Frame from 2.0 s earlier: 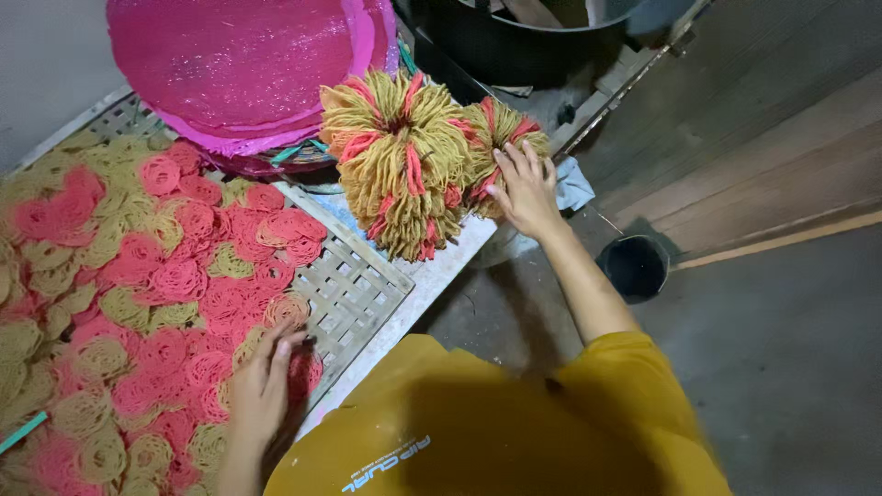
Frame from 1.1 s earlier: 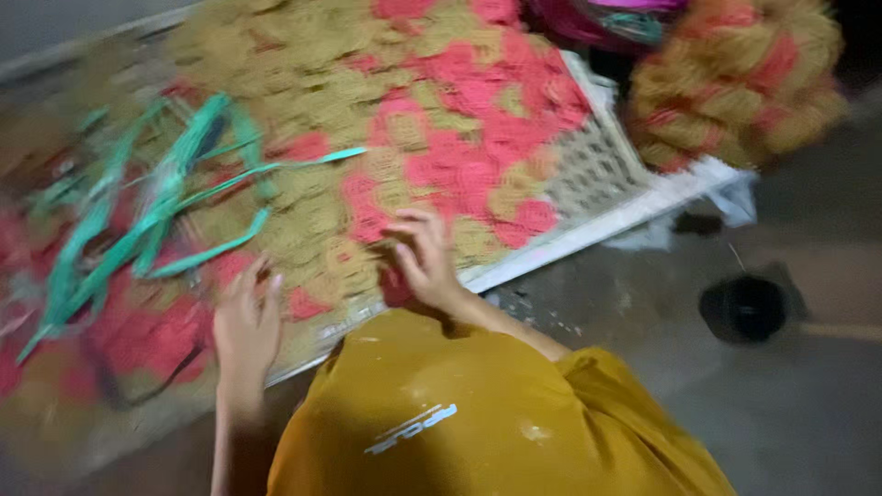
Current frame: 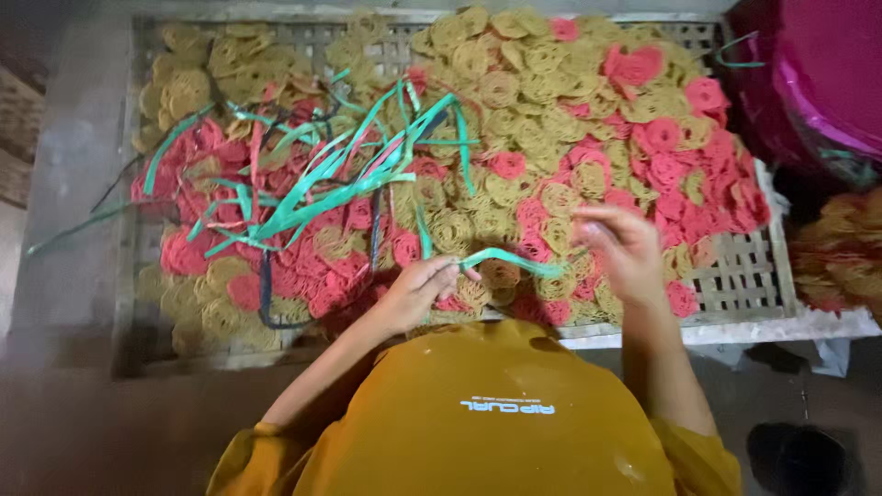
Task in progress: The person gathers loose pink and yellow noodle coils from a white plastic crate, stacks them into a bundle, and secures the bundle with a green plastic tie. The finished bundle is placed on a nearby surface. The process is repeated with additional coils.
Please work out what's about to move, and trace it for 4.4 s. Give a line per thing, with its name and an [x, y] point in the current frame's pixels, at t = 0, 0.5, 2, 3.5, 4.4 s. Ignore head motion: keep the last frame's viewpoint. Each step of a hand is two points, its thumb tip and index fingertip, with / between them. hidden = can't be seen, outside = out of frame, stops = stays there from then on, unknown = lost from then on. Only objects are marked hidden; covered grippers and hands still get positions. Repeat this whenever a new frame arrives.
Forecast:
green plastic tie: [475, 258] [470, 252] [434, 188] [445, 190] [453, 111]
left hand: [455, 268]/[474, 271] [444, 275]/[455, 288] [412, 189]/[404, 188] [434, 182]/[422, 178] [103, 123]/[65, 117]
right hand: [579, 225]/[572, 205] [456, 257]/[446, 256] [423, 179]/[424, 171] [444, 176]/[451, 177] [721, 96]/[726, 93]

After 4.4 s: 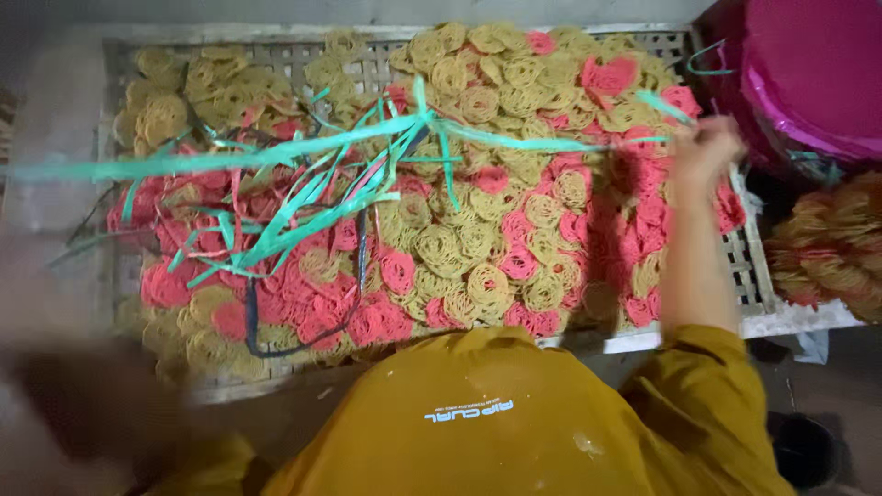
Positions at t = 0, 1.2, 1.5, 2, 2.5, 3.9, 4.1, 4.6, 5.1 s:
green plastic tie: [434, 127] [626, 273] [616, 274] [837, 181] [747, 261] [687, 292] [698, 283] [700, 286] [745, 269]
orange-yellow noodle coil: hidden hidden hidden hidden [577, 204] [657, 252] [670, 253] [644, 258] hidden
yellow noodle coil: hidden hidden hidden [565, 240] [565, 240] [565, 240] [565, 240] [565, 240] [586, 231]
left hand: [75, 169]/[34, 165] [625, 267]/[628, 266] [622, 278]/[620, 279] [557, 217]/[561, 188] [558, 194]/[555, 193] [643, 244]/[658, 236] [666, 238]/[674, 229] [540, 230]/[546, 206] [587, 223]/[589, 217]
right hand: [693, 111]/[697, 109] [649, 282]/[651, 254] [644, 286]/[642, 280] outside [647, 227]/[648, 226] [662, 243]/[662, 252] [682, 238]/[676, 225] [640, 233]/[633, 231] [644, 227]/[645, 221]

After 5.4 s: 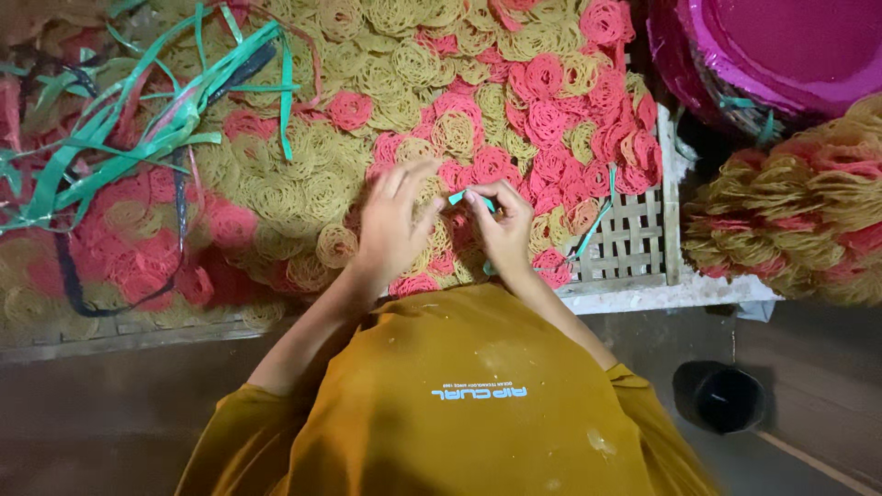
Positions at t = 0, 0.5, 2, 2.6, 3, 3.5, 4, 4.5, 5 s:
green plastic tie: [575, 255] [569, 260] [567, 267] [566, 269] [535, 279] [523, 283] [568, 275] stops
yellow noodle coil: hidden hidden [448, 202] [469, 198] [506, 200] [499, 238] [490, 238] hidden hidden
left hand: [433, 201]/[428, 163] [446, 216]/[450, 216] [445, 209]/[443, 190] [451, 194]/[462, 185] [500, 195]/[502, 189] [504, 205]/[499, 196] [467, 217]/[467, 208] [442, 197]/[459, 195] [452, 216]/[465, 208]
right hand: [469, 196]/[469, 192] [453, 222]/[456, 206] [462, 206]/[468, 203] [473, 194]/[474, 189] [518, 193]/[520, 203] [507, 209]/[512, 186] [491, 218]/[493, 213] [482, 218]/[486, 214] [476, 215]/[485, 208]

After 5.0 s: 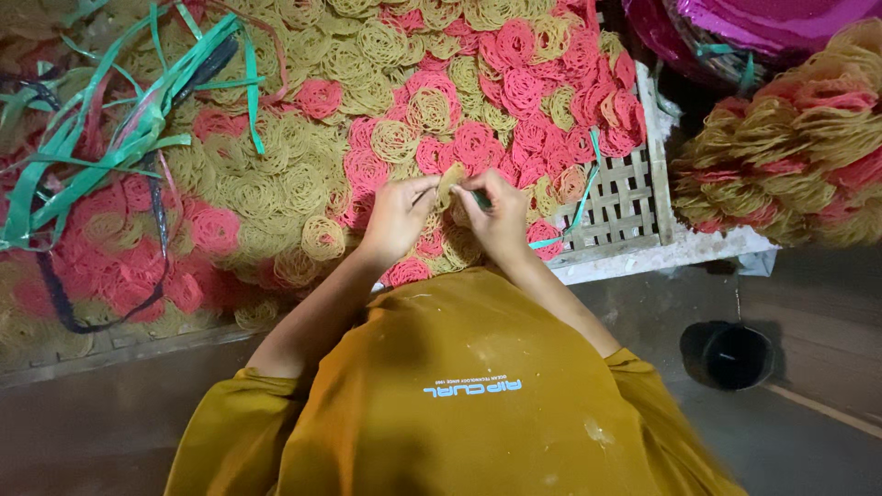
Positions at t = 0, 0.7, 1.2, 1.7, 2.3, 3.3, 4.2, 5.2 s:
green plastic tie: [551, 241] [556, 241] [554, 241] [560, 240] [559, 242] [494, 241] [554, 240] [547, 244]
yellow noodle coil: [449, 185] [473, 216] [456, 210] hidden hidden hidden hidden hidden
yellow noodle coil: [394, 141] [394, 141] [390, 143] [419, 158] [439, 164] [466, 205] [458, 205] hidden
yellow noodle coil: hidden hidden hidden hidden hidden hidden [417, 210] [423, 177]
left hand: [432, 194]/[444, 184] [464, 195]/[459, 183] [396, 163]/[397, 121] [395, 149]/[415, 137] [424, 177]/[434, 158] [442, 175]/[443, 161] [416, 225]/[415, 191] [413, 177]/[429, 155]
right hand: [455, 189]/[462, 180] [471, 211]/[484, 176] [461, 191]/[461, 190] [452, 174]/[451, 167] [451, 171]/[453, 168] [499, 201]/[482, 192] [462, 181]/[463, 180] [428, 180]/[434, 169]

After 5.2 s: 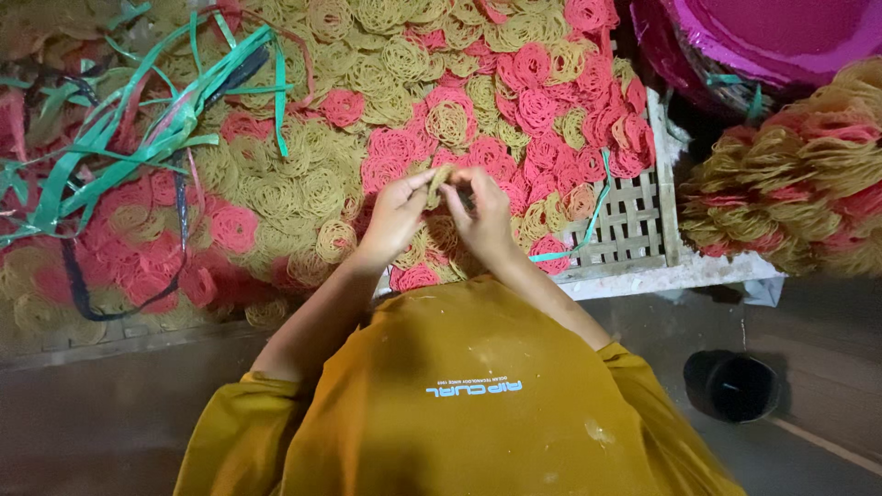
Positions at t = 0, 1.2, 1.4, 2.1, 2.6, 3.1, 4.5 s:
yellow noodle coil: [440, 185] [470, 218] [470, 220] hidden hidden hidden hidden
yellow noodle coil: hidden [437, 233] [435, 232] [432, 190] [446, 192] [463, 208] hidden
left hand: [430, 184]/[446, 165] [444, 226]/[440, 194] [434, 233]/[432, 208] [424, 184]/[437, 166] [438, 193]/[449, 180] [451, 187]/[451, 177] [422, 173]/[428, 163]
right hand: [445, 188]/[451, 177] [476, 200]/[469, 192] [474, 203]/[466, 192] [449, 205]/[450, 194] [454, 200]/[454, 175] [483, 211]/[476, 187] [443, 181]/[450, 178]

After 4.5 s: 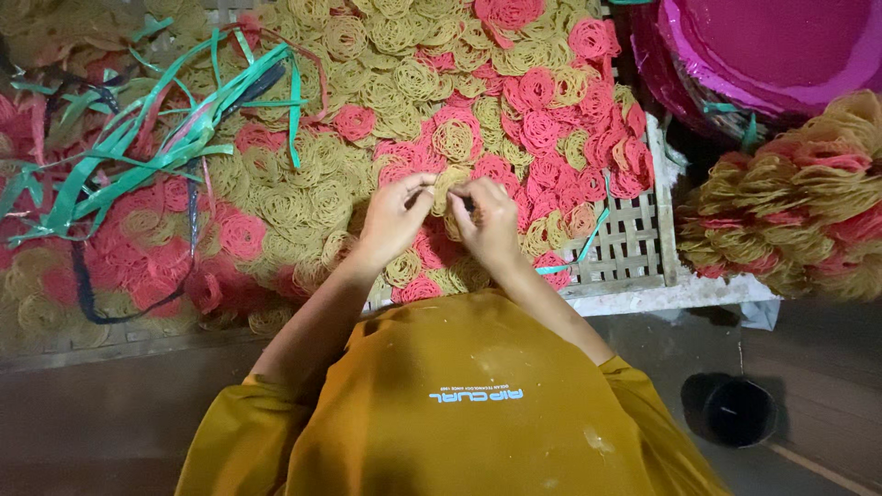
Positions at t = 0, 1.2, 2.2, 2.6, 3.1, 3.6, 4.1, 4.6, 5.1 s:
green plastic tie: [560, 269] [579, 255] [564, 263] [563, 262] [561, 261] [563, 258] [569, 262] [562, 263] [556, 264]
yellow noodle coil: [449, 189] [473, 214] hidden hidden hidden hidden hidden hidden hidden
yellow noodle coil: [453, 141] [447, 131] [459, 179] [463, 179] [458, 187] [465, 196] [473, 211] [463, 208] hidden
yellow noodle coil: hidden hidden hidden hidden hidden hidden hidden [414, 174] [434, 184]
left hand: [431, 188]/[437, 178] [456, 140]/[473, 112] [447, 177]/[454, 162] [450, 182]/[457, 166] [445, 182]/[461, 168] [452, 174]/[460, 163] [464, 173]/[470, 159] [398, 175]/[402, 175] [422, 189]/[421, 186]
right hand: [451, 196]/[458, 193] [490, 185]/[488, 181] [473, 185]/[480, 183] [473, 182]/[481, 182] [470, 184]/[476, 182] [485, 199]/[482, 190] [489, 173]/[487, 173] [469, 188]/[469, 189] [447, 196]/[453, 193]

